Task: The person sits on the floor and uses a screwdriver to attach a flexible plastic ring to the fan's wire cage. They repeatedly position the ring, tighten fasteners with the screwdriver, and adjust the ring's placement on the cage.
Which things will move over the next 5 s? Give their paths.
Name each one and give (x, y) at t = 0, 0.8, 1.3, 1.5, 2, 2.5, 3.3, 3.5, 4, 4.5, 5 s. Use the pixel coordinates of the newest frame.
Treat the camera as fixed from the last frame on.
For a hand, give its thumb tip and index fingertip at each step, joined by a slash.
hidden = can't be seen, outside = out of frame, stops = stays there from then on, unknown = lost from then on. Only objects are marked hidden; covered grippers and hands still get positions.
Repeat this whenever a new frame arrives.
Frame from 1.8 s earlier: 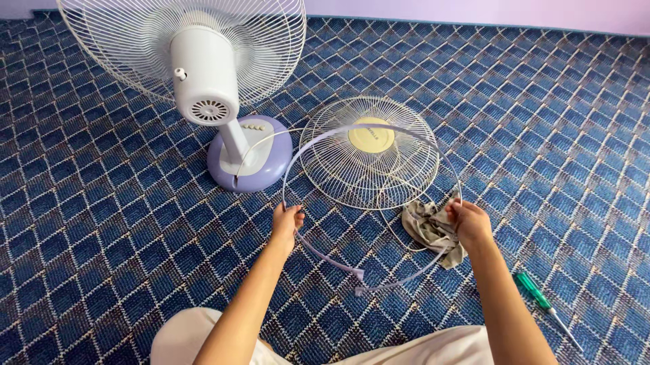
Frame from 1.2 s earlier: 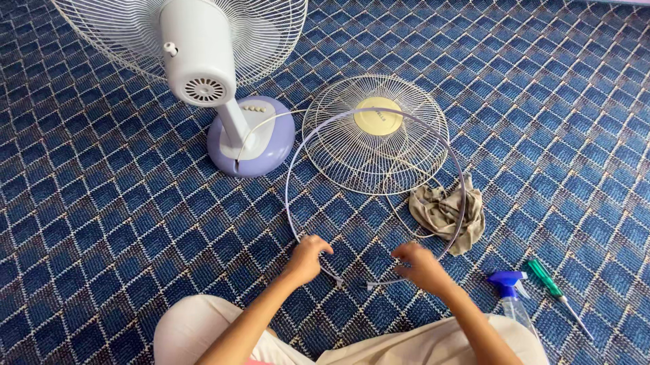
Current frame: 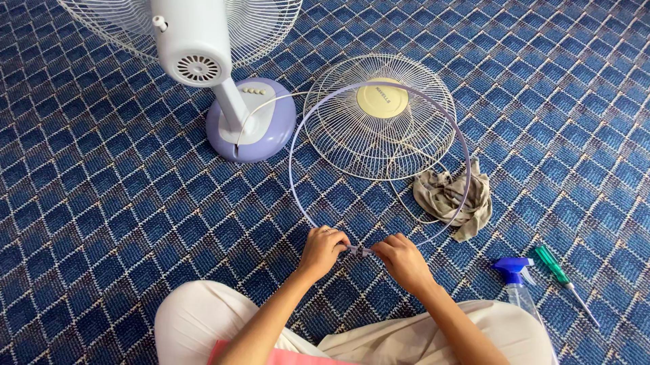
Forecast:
purple flexible plastic ring: (380, 167) (382, 164) (383, 164) (382, 163) (384, 159) (383, 161) (390, 159) stops
left hand: (347, 246)/(347, 246) (352, 248)/(351, 244) (365, 257)/(364, 243) (365, 253)/(363, 243) (371, 255)/(370, 240) (367, 245)/(367, 234) (377, 243)/(377, 232) (377, 243)/(377, 231) (380, 243)/(381, 232) (380, 245)/(382, 233) (380, 246)/(386, 240)
right hand: (376, 254)/(374, 249) (377, 251)/(374, 246) (375, 251)/(374, 245) (374, 251)/(376, 244) (375, 252)/(377, 247) (379, 250)/(384, 244) (391, 246)/(391, 237) (390, 246)/(389, 235) (393, 248)/(397, 237) (394, 249)/(398, 239) (395, 251)/(399, 249)

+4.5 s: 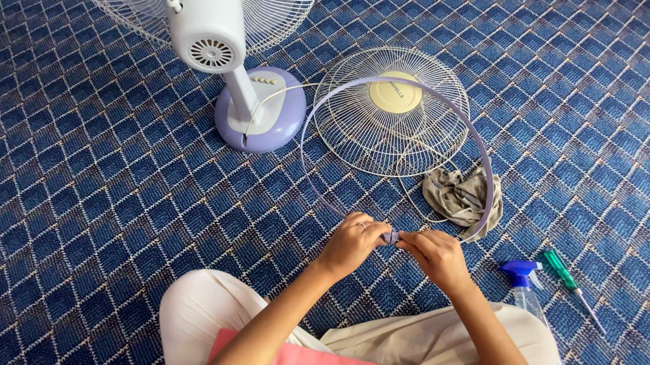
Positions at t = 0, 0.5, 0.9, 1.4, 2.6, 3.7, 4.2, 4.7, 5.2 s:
purple flexible plastic ring: (396, 160) (398, 158) (404, 160) (410, 158) (407, 153) (412, 155) (414, 156) (415, 159) (403, 156)
left hand: (385, 242)/(388, 230) (386, 243)/(392, 237) (389, 245)/(390, 234) (366, 228)/(371, 224) (374, 247)/(375, 246) (376, 239)/(378, 238) (376, 237)/(377, 237) (372, 248)/(372, 247) (370, 246)/(368, 247)
right hand: (400, 246)/(404, 236) (400, 248)/(404, 246) (396, 252)/(396, 241) (397, 249)/(396, 241) (400, 251)/(396, 244) (393, 247)/(394, 240) (392, 245)/(392, 237) (389, 251)/(389, 243) (382, 251)/(384, 243)

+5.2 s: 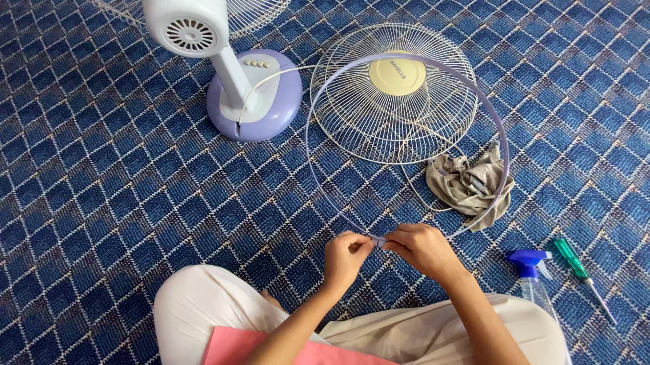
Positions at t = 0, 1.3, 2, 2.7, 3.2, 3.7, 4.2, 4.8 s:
purple flexible plastic ring: (406, 148) (411, 149) (417, 152) (413, 156) (415, 151) (415, 152) (413, 151) (431, 125)
left hand: (372, 243)/(370, 244) (372, 242)/(368, 240) (368, 237)/(369, 237) (368, 245)/(368, 245) (362, 245)/(360, 243) (368, 232)/(370, 232) (377, 235)/(376, 235) (318, 168)/(318, 173)
right hand: (385, 248)/(387, 239) (384, 244)/(384, 238) (385, 244)/(390, 236) (385, 255)/(388, 247) (388, 247)/(387, 238) (386, 247)/(390, 239) (382, 253)/(385, 233) (402, 219)/(406, 206)

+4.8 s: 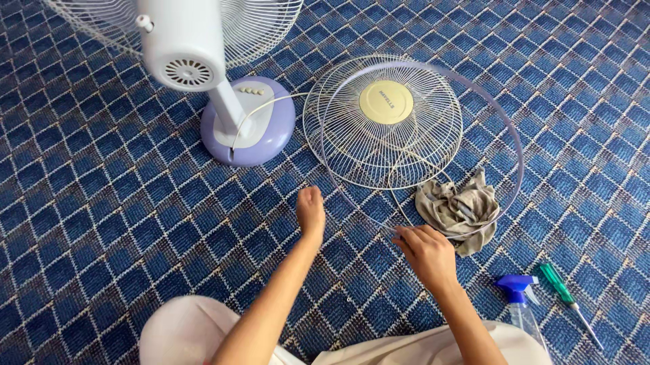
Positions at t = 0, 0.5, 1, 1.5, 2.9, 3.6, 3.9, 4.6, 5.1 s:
purple flexible plastic ring: (421, 149) (405, 122) (403, 136) (406, 147) (405, 138) (381, 148) (389, 141) (413, 108) (397, 127)
white wire fan grille with yellow hub: (383, 119) (383, 119) (360, 127) (367, 147) (469, 152) (421, 143) (425, 147) (439, 129) (441, 130)
left hand: (311, 186)/(311, 191) (284, 148)/(301, 162) (277, 157)/(286, 161) (261, 148)/(273, 168) (309, 134)/(314, 163) (276, 151)/(290, 177) (274, 155)/(286, 181) (256, 169)/(274, 191) (260, 173)/(278, 195)
right hand: (394, 241)/(398, 228) (390, 253)/(391, 239) (384, 267)/(385, 249) (388, 280)/(389, 264) (381, 268)/(387, 254) (396, 251)/(391, 251) (400, 253)/(399, 246) (417, 243)/(422, 236) (423, 249)/(424, 244)

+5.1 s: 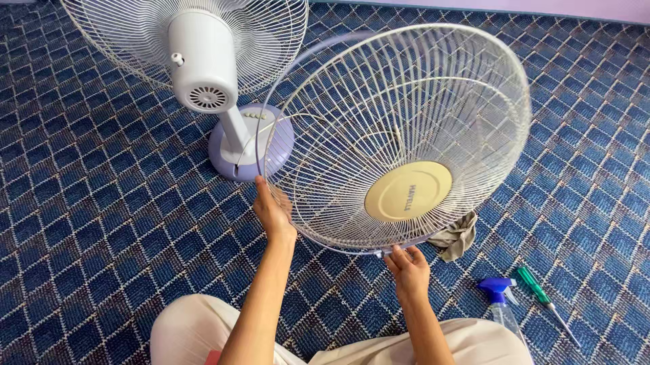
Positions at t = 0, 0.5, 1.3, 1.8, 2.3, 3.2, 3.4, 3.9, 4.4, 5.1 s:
purple flexible plastic ring: (372, 143) (360, 181) (354, 211) (353, 206) (350, 205) (352, 188) (351, 186) (352, 183) (352, 184) (350, 199)
white wire fan grille with yellow hub: (401, 144) (365, 176) (355, 205) (353, 201) (352, 194) stops
left hand: (257, 179)/(272, 198) (267, 212)/(283, 229) (281, 248)/(297, 249) (285, 244)/(289, 249) (388, 293)/(385, 276) (386, 262)/(384, 260) (386, 261)/(384, 259) (387, 260)/(383, 256) (394, 263)/(385, 249) (396, 282)/(387, 264)
right hand: (398, 248)/(400, 245) (408, 262)/(410, 260) (417, 253)/(416, 257) (421, 251)/(422, 251) (413, 255)/(416, 257) (404, 240)/(409, 240) (404, 239)/(409, 237) (401, 238)/(408, 238) (397, 238)/(404, 239) (402, 240)/(404, 239)

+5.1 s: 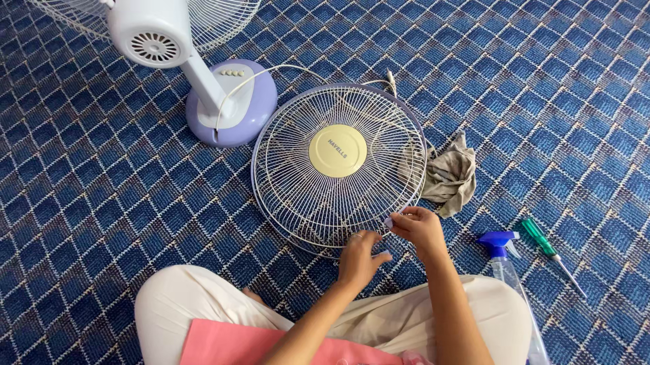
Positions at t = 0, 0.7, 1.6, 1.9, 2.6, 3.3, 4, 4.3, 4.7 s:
purple flexible plastic ring: (339, 171) (339, 166) (340, 160) (339, 160) (341, 154) (342, 153) (340, 157) stops
left hand: (390, 256)/(380, 238) (401, 238)/(386, 213) (395, 215)/(391, 198) (395, 218)/(395, 199) (386, 217)/(383, 210) (387, 214)/(385, 201) (390, 213)/(384, 208) stops
right hand: (396, 212)/(400, 211) (401, 208)/(405, 212) (406, 206)/(403, 201) (406, 202)/(404, 204) (399, 203)/(401, 200) (399, 200)/(401, 200) (400, 200)/(397, 204) (405, 199)/(399, 203) (450, 204)/(457, 201)

